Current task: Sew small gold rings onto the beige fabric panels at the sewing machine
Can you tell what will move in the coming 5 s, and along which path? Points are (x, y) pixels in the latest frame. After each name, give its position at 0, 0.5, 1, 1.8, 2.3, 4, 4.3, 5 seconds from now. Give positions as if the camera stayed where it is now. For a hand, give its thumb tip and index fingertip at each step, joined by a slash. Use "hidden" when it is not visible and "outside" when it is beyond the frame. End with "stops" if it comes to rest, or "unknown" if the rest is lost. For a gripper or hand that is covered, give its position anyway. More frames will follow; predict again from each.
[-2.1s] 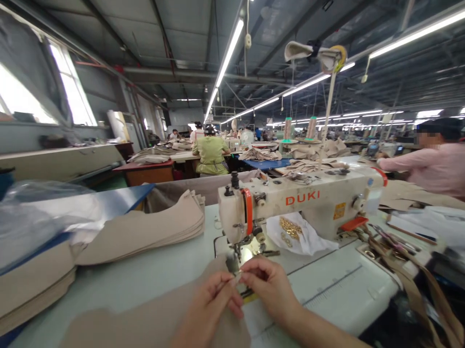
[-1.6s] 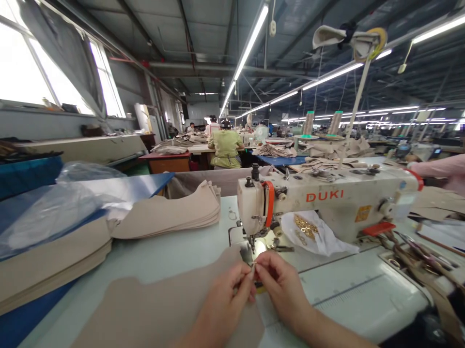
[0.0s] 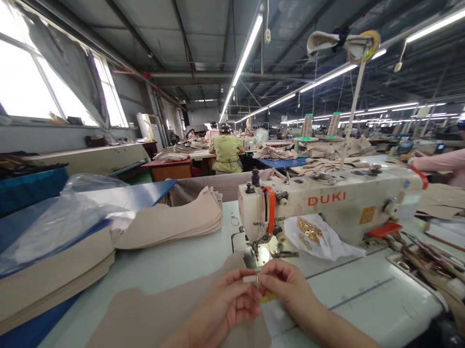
beige fabric panel: (178, 314) (178, 314) (178, 314) (178, 314) (178, 314) (178, 314) (178, 314) (198, 343)
small gold ring: (258, 278) (257, 289) (255, 293) (259, 286) (258, 285) (249, 280) hidden hidden
small beige fabric strip: (251, 279) (253, 292) (254, 297) (257, 288) (255, 287) (250, 274) (250, 275) (251, 282)
left hand: (256, 281)/(254, 275) (262, 289)/(256, 291) (249, 295)/(253, 297) (261, 289)/(249, 287) (258, 288)/(244, 286) (245, 285)/(249, 297) (243, 285)/(248, 294) (243, 285)/(249, 293)
right hand: (259, 278)/(262, 281) (258, 284)/(263, 290) (255, 308)/(261, 297) (262, 285)/(266, 292) (260, 289)/(262, 284) (248, 284)/(252, 286) (257, 277)/(253, 284) (257, 289)/(256, 294)

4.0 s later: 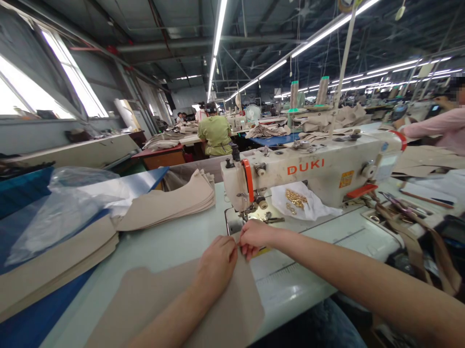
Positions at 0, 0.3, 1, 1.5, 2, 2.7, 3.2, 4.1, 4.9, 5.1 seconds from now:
beige fabric panel: (180, 300) (180, 300) (183, 296) (184, 294) (184, 290) (188, 275) (190, 274) (189, 275) (181, 282) (182, 281)
small beige fabric strip: (238, 240) (239, 240) (240, 245) (243, 247) (239, 249) (241, 247) (242, 245) (241, 245) (240, 242) (240, 240)
left hand: (234, 248)/(239, 256) (232, 248)/(237, 254) (233, 248)/(238, 254) (232, 249)/(236, 255) (232, 250)/(235, 255) (237, 242)/(240, 250) (237, 241)/(241, 249) (238, 242)/(242, 249) stops
right hand: (238, 247)/(240, 248) (246, 241)/(242, 246) (245, 250)/(244, 254) (253, 267)/(253, 266) (247, 273)/(248, 274) (245, 271)/(251, 273) (245, 272)/(252, 273) (245, 263)/(246, 264) (245, 260)/(246, 259) (244, 259)/(245, 259)

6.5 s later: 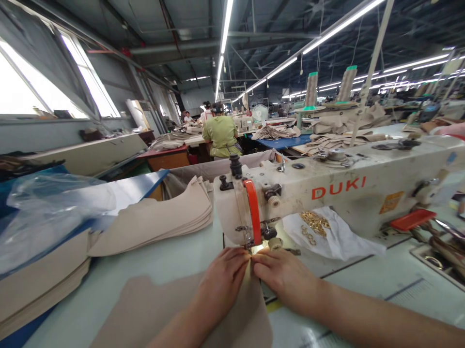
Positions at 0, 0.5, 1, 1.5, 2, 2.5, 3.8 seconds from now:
beige fabric panel: (185, 307) (182, 321) (182, 314) (187, 300) (186, 303) (159, 338) hidden
small beige fabric strip: (251, 255) (250, 263) (250, 262) (250, 257) (250, 257) (245, 279) hidden
left hand: (246, 263)/(254, 261) (243, 276)/(251, 261) (240, 275)/(252, 259) (241, 270)/(250, 257) (241, 271)/(250, 256) (231, 299)/(246, 279) unknown
right hand: (258, 279)/(255, 277) (257, 292)/(255, 288) (258, 293)/(256, 289) (256, 287)/(255, 286) (257, 288)/(254, 288) (249, 321)/(249, 318) (249, 328)/(233, 318)

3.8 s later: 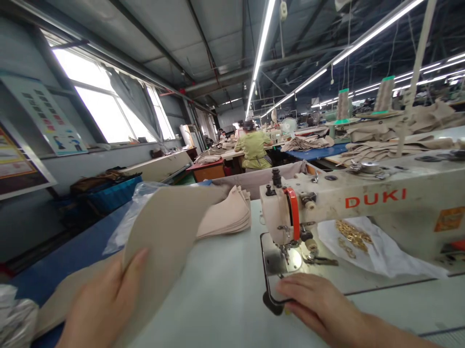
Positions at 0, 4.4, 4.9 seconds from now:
right hand: (290, 307)/(276, 297) (319, 274)/(318, 281) (331, 237)/(335, 234)

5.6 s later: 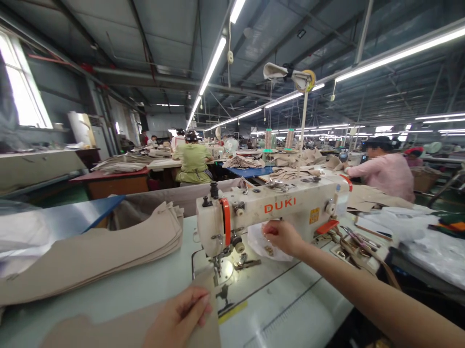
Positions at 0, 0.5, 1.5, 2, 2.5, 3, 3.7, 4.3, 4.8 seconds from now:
small gold ring: (264, 232) (224, 297) (223, 293) (220, 292) (220, 293) (220, 295) (213, 296) (206, 297) (205, 303)
small beige fabric strip: hidden (219, 300) (217, 294) (215, 293) (216, 295) (216, 297) (211, 299) (199, 299) (202, 309)
left hand: (211, 296)/(211, 309) (211, 306)/(219, 308) (209, 302)/(213, 314) (208, 298)/(212, 310) (211, 300)/(214, 310) (215, 298)/(214, 309) (209, 300)/(209, 307) (200, 285)/(202, 299) (211, 302)/(203, 309)
right hand: (264, 237)/(263, 239) (230, 295)/(228, 299) (224, 303)/(225, 289) (219, 295)/(224, 291) (219, 292)/(224, 293) (219, 291)/(224, 292) (217, 297)/(217, 292) (204, 301)/(211, 296) (204, 304)/(211, 302)

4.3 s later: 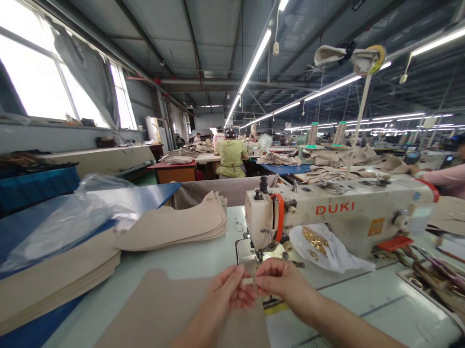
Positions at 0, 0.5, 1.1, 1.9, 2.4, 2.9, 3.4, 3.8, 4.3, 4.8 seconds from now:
beige fabric panel: (182, 311) (182, 311) (182, 311) (182, 311) (182, 311) (189, 322) outside outside (187, 347) (190, 347)
small gold ring: (255, 281) (254, 286) (250, 290) (258, 287) (257, 290) (252, 288) (259, 298) (256, 299) hidden hidden
small beige fabric strip: (248, 280) (251, 290) (250, 293) (256, 290) (255, 292) (258, 288) (264, 297) (262, 297) (257, 288) (258, 285)
left hand: (250, 269)/(250, 281) (259, 287)/(250, 291) (247, 294)/(244, 294) (255, 292)/(250, 289) (252, 292)/(250, 296) (245, 298)/(246, 269) (252, 323)/(248, 286) (253, 327)/(247, 287) (252, 296)/(259, 307) (253, 292)/(259, 299)
right hand: (255, 285)/(258, 281) (255, 287)/(258, 286) (256, 298)/(257, 297) (263, 291)/(264, 296) (259, 292)/(257, 293) (265, 288)/(262, 295) (268, 298)/(268, 305) (264, 301)/(266, 306) (262, 290)/(264, 297) (260, 290)/(264, 292)

